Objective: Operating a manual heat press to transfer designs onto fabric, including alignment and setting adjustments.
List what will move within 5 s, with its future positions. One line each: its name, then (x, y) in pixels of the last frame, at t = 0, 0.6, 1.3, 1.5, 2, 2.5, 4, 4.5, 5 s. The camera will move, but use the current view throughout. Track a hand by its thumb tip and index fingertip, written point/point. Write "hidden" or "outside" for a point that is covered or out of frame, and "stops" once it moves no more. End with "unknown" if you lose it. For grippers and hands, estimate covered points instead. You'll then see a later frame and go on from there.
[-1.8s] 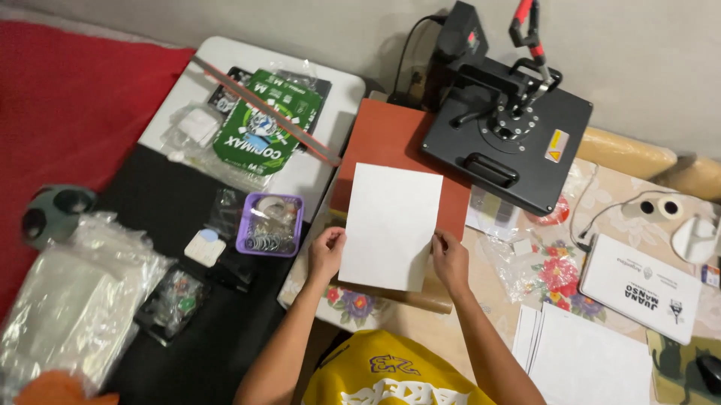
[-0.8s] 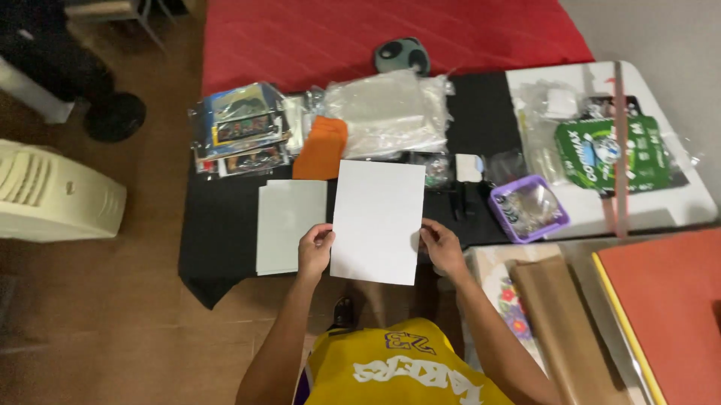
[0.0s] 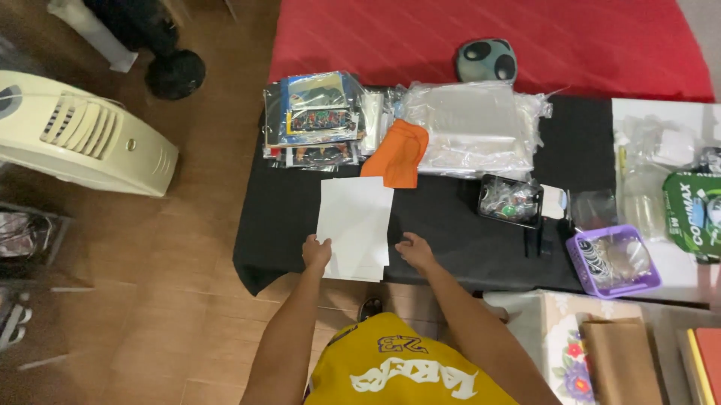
left hand: (331, 239)/(316, 237) (476, 333)/(473, 328) outside outside outside outside outside outside outside
right hand: (395, 245)/(404, 235) (483, 338)/(482, 331) outside outside outside outside outside outside outside

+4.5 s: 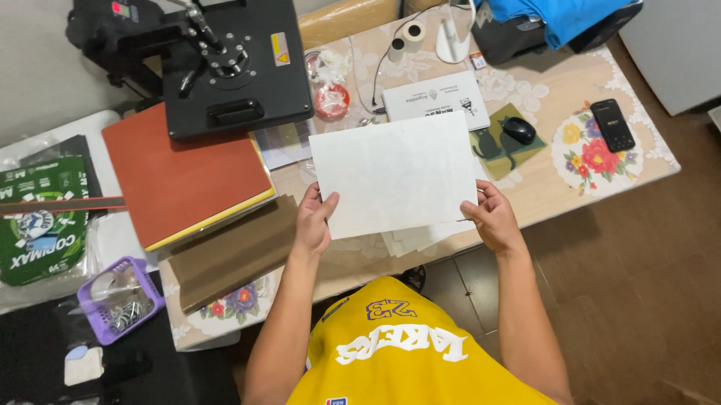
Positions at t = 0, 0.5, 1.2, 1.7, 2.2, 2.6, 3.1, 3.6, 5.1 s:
white paper sheet: (394, 178) (296, 184) (221, 182) (214, 219) (211, 180) (205, 166) (197, 162) stops
brown teflon sheet: (233, 253) (233, 253) (233, 253) (233, 253) (233, 253) (233, 253) (245, 254) (239, 265) (198, 187)
left hand: (337, 194)/(330, 183) (255, 243)/(239, 229) (213, 255)/(209, 256) (240, 258)/(240, 260) (235, 219)/(237, 221) (231, 203)/(234, 205) (219, 209)/(224, 215) (214, 286)/(213, 296) (179, 236)/(169, 228)
right hand: (464, 203)/(469, 183) (398, 187)/(397, 180) (306, 134)/(303, 128) (266, 233)/(278, 219) (270, 224)/(276, 209) (296, 237)/(302, 227) (319, 240)/(333, 225) (299, 246)/(304, 247) (292, 177)/(303, 160)

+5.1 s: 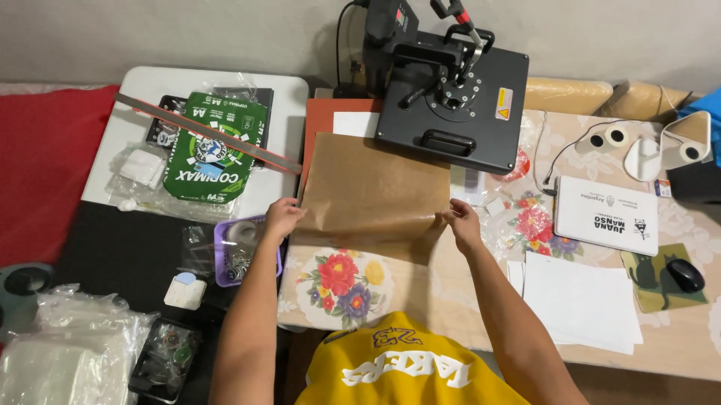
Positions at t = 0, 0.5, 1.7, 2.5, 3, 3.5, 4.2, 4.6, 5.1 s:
brown teflon sheet: (374, 187) (368, 186) (373, 174) (368, 168) (368, 168) (368, 168) (368, 168) (368, 168) hidden
black heat press swing-away top platen: (454, 99) (454, 99) (454, 99) (454, 99) (457, 99) (451, 101) (405, 153) (376, 158) (377, 156)
left hand: (308, 212)/(300, 200) (302, 204)/(297, 201) (303, 203)/(299, 195) (294, 195)/(287, 191) (441, 171)/(450, 152) (475, 163)/(463, 143) (354, 178)/(350, 157) (316, 162)/(299, 148) (333, 142)/(311, 116)
right hand: (439, 210)/(452, 199) (436, 210)/(440, 207) (441, 209)/(448, 201) (448, 204)/(453, 198) (439, 281)/(437, 281) (453, 324)/(448, 324) (449, 290)/(447, 289) (441, 242)/(445, 236) (439, 158)/(453, 141)

